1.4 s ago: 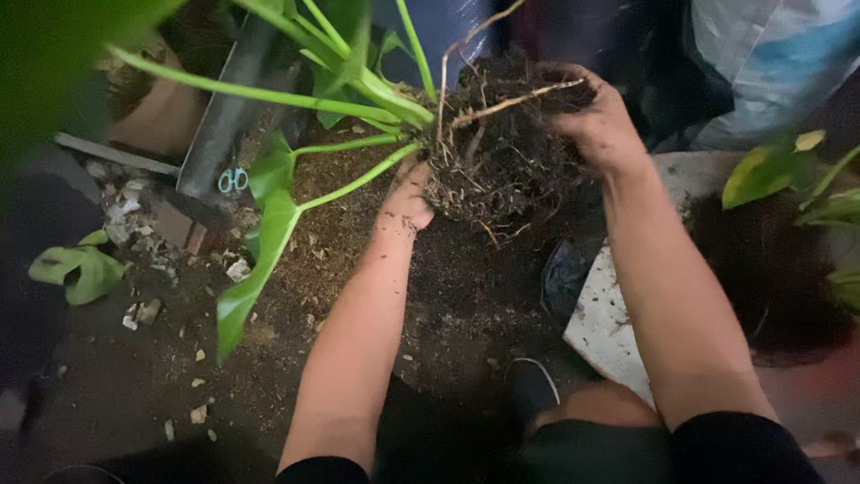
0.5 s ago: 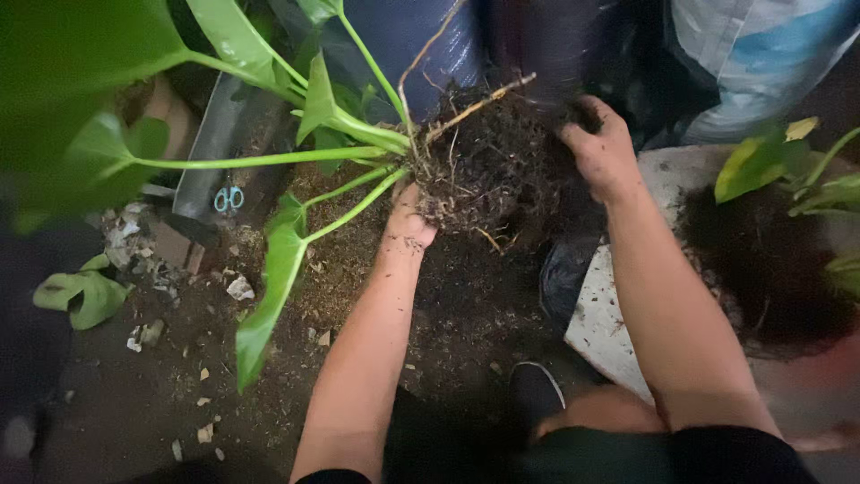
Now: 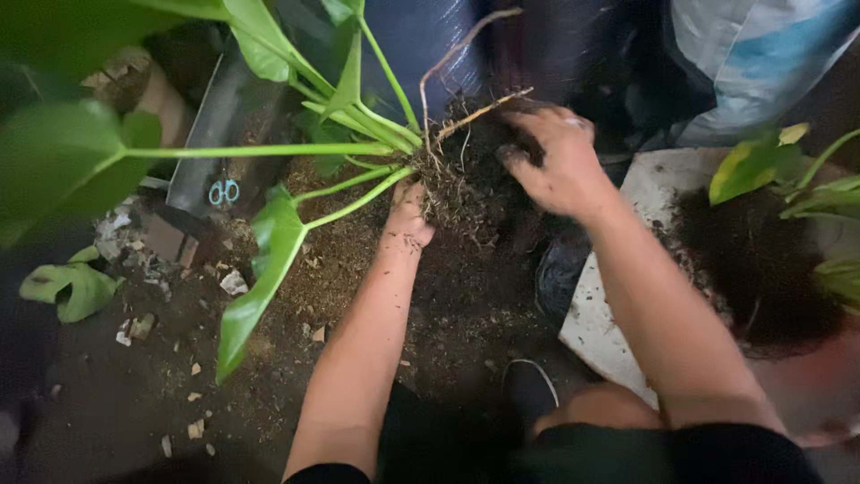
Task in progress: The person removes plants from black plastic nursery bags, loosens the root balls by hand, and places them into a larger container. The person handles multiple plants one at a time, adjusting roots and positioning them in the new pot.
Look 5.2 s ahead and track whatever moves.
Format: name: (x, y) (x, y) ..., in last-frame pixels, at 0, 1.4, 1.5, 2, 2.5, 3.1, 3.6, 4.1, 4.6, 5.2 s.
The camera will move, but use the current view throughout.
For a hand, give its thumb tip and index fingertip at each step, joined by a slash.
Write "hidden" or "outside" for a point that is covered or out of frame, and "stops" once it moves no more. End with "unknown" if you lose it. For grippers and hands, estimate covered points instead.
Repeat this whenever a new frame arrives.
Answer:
large-leaved green plant with root ball: (423, 151) (485, 124) (479, 131) (447, 128) (471, 108) (499, 137) (512, 137) (505, 130) (539, 116) (547, 137)
left hand: (426, 177)/(425, 157) (487, 143)/(482, 130) (480, 148)/(469, 132) (456, 148)/(449, 133) (479, 146)/(457, 131) (489, 176)/(471, 158) (442, 152)/(417, 159) (467, 178)/(461, 179) (467, 177)/(460, 174) (448, 173)/(429, 175)
right hand: (503, 164)/(506, 116) (575, 106)/(575, 70) (579, 109)/(580, 72) (531, 144)/(550, 110) (495, 169)/(511, 111) (482, 166)/(474, 142) (531, 111)/(498, 106) (521, 110)/(484, 106) (515, 144)/(511, 117) (522, 148)/(525, 118)

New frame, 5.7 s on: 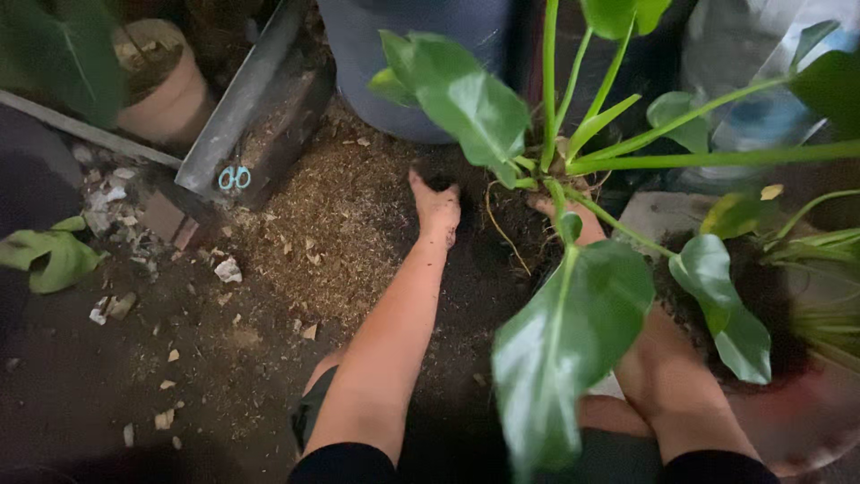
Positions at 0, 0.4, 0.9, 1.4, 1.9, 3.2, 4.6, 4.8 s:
large-leaved green plant with root ball: (551, 175) (563, 174) (547, 179) (567, 177) (563, 171) (557, 170) (522, 164) (507, 159)
left hand: (461, 178)/(429, 161) (481, 163)/(472, 142) (509, 163)/(506, 145) (465, 155)/(459, 149) (488, 172)/(489, 174) (455, 161)/(457, 170) (480, 182)/(485, 178) (454, 191)/(458, 189)
right hand: (526, 192)/(542, 143) (537, 195)/(545, 143) (519, 206)/(522, 163) (544, 195)/(556, 141) (542, 188)/(551, 149) (551, 166)/(564, 140) (485, 214)/(496, 167) (477, 213)/(485, 159)

